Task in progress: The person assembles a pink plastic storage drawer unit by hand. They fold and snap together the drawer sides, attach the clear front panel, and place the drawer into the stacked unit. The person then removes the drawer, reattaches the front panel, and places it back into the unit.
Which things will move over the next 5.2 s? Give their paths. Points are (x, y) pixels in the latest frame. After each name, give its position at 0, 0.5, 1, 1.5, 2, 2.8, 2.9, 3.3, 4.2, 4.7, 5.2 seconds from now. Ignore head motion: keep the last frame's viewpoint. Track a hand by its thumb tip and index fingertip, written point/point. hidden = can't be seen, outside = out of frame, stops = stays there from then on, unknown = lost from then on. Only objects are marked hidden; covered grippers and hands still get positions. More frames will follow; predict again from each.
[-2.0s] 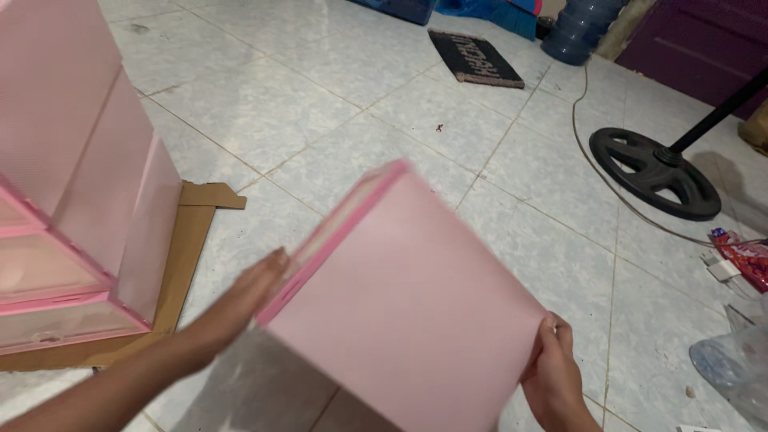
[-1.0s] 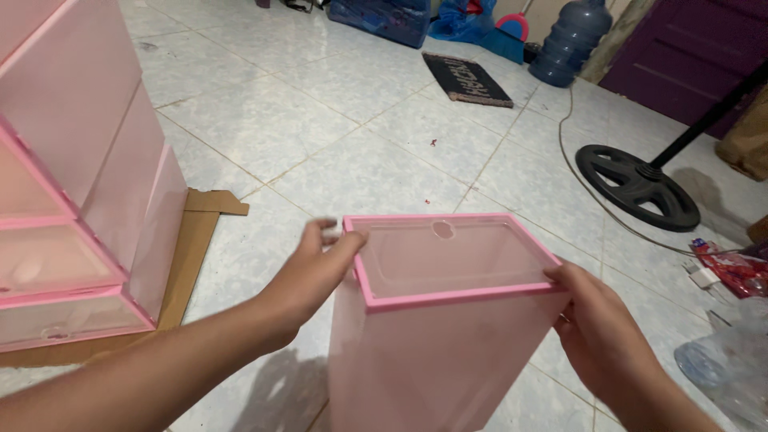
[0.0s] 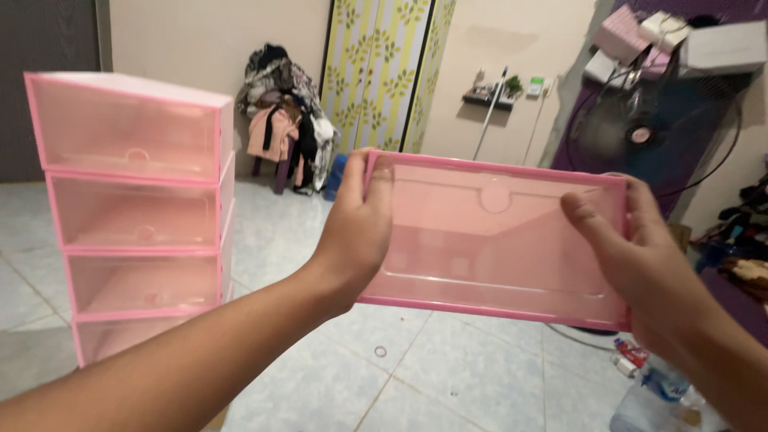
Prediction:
pink plastic storage box with clear hinged front panel: (494, 240) (493, 212) (422, 299) (409, 328) (408, 333) (420, 335) (424, 333) (421, 335) (422, 331) (415, 322) (421, 327)
left hand: (383, 163)/(393, 157) (452, 155)/(421, 145) (386, 258)/(375, 244) (377, 287)/(367, 281) (373, 284)/(368, 287) (373, 302)/(371, 306) (372, 299)/(372, 306) (375, 302)/(375, 304) (373, 331)/(373, 333) (383, 331)/(378, 324) (378, 310)/(364, 285)
right hand: (572, 196)/(583, 182) (572, 186)/(576, 172) (471, 271)/(467, 268) (452, 307)/(443, 290) (416, 295)/(420, 292) (409, 300)/(400, 285) (398, 306)/(393, 286) (393, 312)/(384, 289) (386, 346)/(382, 297) (393, 343)/(381, 306) (416, 348)/(427, 341)

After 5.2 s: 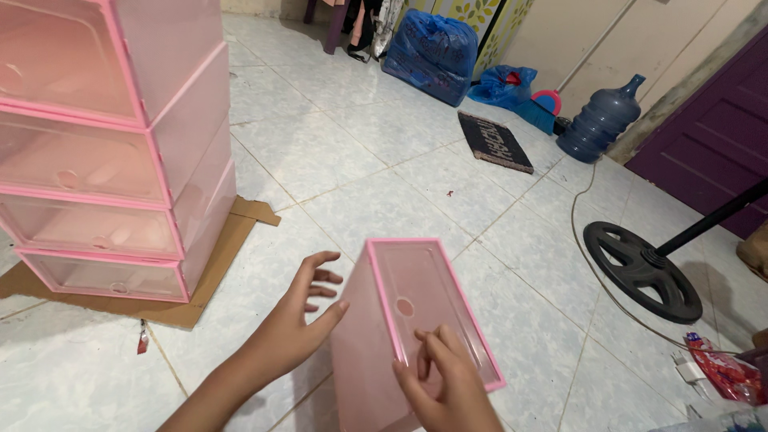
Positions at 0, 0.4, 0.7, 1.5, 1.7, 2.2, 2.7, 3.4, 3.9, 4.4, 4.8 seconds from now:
pink plastic storage box with clear hinged front panel: (408, 336) (405, 329) (428, 327) (424, 325) (427, 325) (420, 327) (412, 334) (404, 336) (397, 328) (398, 327) (401, 335)
left hand: (345, 308)/(339, 257) (346, 332)/(378, 290) (354, 325)/(367, 286) (390, 351)/(416, 296) (385, 355)/(415, 296) (413, 346)/(404, 291) (400, 325)/(401, 306) (428, 386)/(402, 347) (390, 359)/(390, 341) (395, 362)/(394, 334) (421, 381)/(403, 325)
right hand: (391, 368)/(411, 358) (390, 354)/(391, 301) (464, 357)/(446, 320) (454, 366)/(437, 319) (460, 357)/(439, 320) (447, 372)/(433, 319) (471, 332)/(471, 305) (459, 349)/(461, 315) (429, 382)/(446, 324) (454, 360)/(453, 325) (475, 370)/(469, 325)

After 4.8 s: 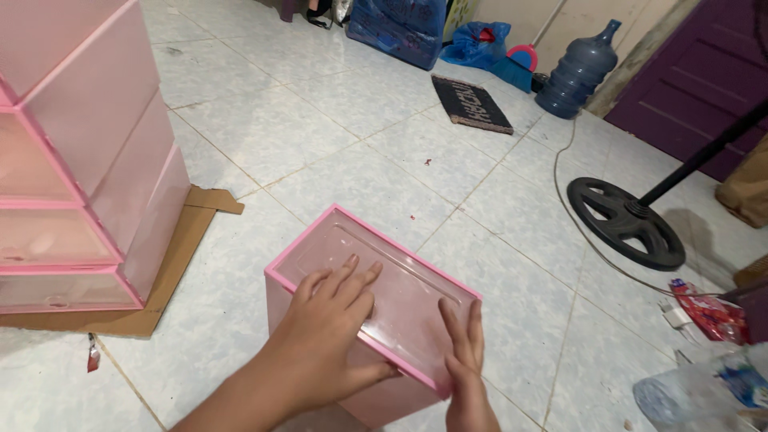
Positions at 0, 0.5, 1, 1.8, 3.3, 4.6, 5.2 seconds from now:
pink plastic storage box with clear hinged front panel: (370, 322) (358, 307) (351, 289) (350, 296) (350, 314) (353, 321) (353, 326)
left hand: (391, 372)/(369, 310) (414, 382)/(417, 315) (421, 369)/(403, 323) (425, 380)/(403, 329) (426, 369)/(412, 323) (430, 391)/(411, 322) (431, 394)/(408, 333)
right hand: (454, 352)/(447, 302) (454, 365)/(435, 319) (451, 379)/(469, 308) (478, 377)/(489, 320) (455, 327)/(465, 284) (455, 296)/(450, 277) (457, 298)/(460, 279)

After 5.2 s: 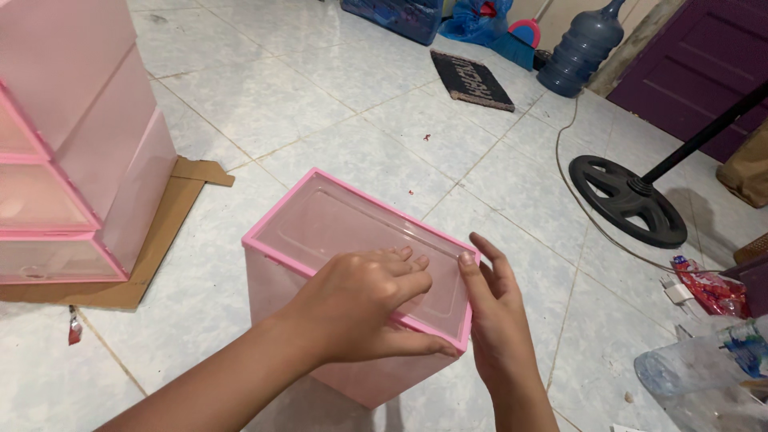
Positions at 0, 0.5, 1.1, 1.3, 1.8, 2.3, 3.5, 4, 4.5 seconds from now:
pink plastic storage box with clear hinged front panel: (356, 286) (353, 287) (351, 287) (351, 286) (350, 285) (353, 286) (385, 301) (393, 312) (388, 301)
left hand: (444, 350)/(417, 289) (438, 327)/(411, 295) (414, 341)/(429, 297) (416, 345)/(434, 301) (414, 343)/(433, 301) (412, 347)/(426, 290) (344, 362)/(314, 230) (329, 356)/(308, 235) (332, 337)/(319, 213)
right hand: (468, 255)/(468, 239) (416, 353)/(493, 305) (435, 365)/(455, 303) (440, 369)/(452, 308) (437, 362)/(449, 307) (438, 358)/(460, 305) (392, 345)/(411, 308) (392, 330)/(418, 306) (433, 318)/(434, 313)

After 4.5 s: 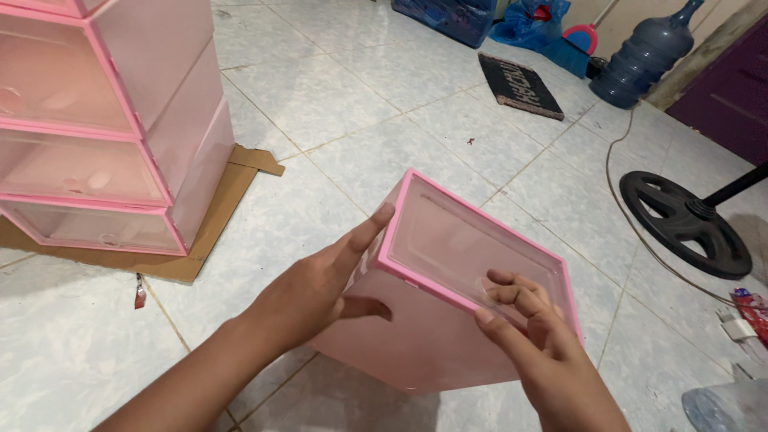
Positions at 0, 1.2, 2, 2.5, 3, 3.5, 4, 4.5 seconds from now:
pink plastic storage box with clear hinged front panel: (444, 294) (426, 286) (432, 288) (451, 296) (481, 301) (474, 305) (465, 276) (462, 270)
left hand: (391, 321)/(390, 204) (370, 263)/(352, 202) (379, 264)/(359, 203) (387, 297)/(387, 261) (435, 344)/(427, 326) (417, 366)/(416, 335) (409, 327)/(413, 296) (402, 321)/(411, 296)
right hand: (486, 316)/(484, 312) (428, 312)/(433, 289) (543, 157)/(556, 133) (430, 325)/(429, 288) (460, 351)/(450, 322) (401, 360)/(434, 341) (403, 320)/(440, 308) (409, 308)/(422, 300)

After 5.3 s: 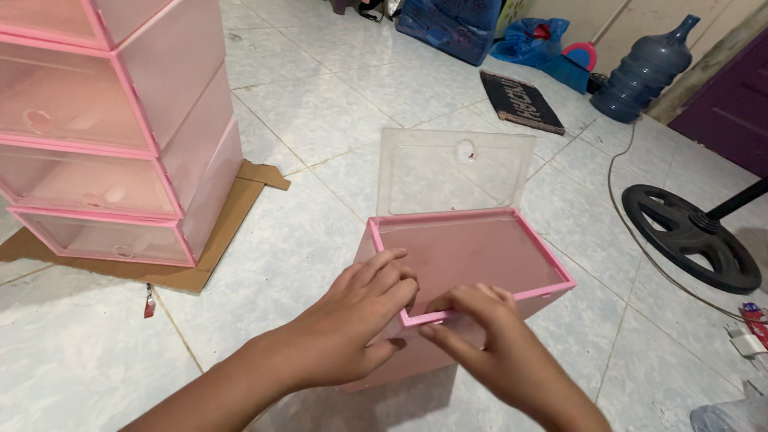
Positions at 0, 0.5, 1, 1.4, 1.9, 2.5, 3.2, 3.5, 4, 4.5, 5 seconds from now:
pink plastic storage box with clear hinged front panel: (450, 292) (450, 291) (452, 290) (450, 291) (454, 290) (447, 293) (444, 303) (443, 300) (446, 299) (410, 282) (417, 283)
left hand: (399, 349)/(411, 304) (363, 334)/(378, 308) (401, 336)/(412, 297) (417, 352)/(392, 317) (437, 344)/(428, 309) (444, 321)/(421, 314) (428, 339)/(424, 317) (415, 332)/(403, 321) (442, 336)/(441, 317) (395, 317)/(414, 294) (423, 363)/(416, 336)
right hand: (425, 335)/(431, 319) (443, 327)/(443, 306) (429, 330)/(430, 279) (447, 324)/(443, 290) (435, 327)/(456, 312) (446, 347)/(447, 319) (487, 348)/(489, 327) (477, 346)/(484, 322) (483, 345)/(496, 324) (466, 367)/(472, 331) (444, 376)/(459, 346)

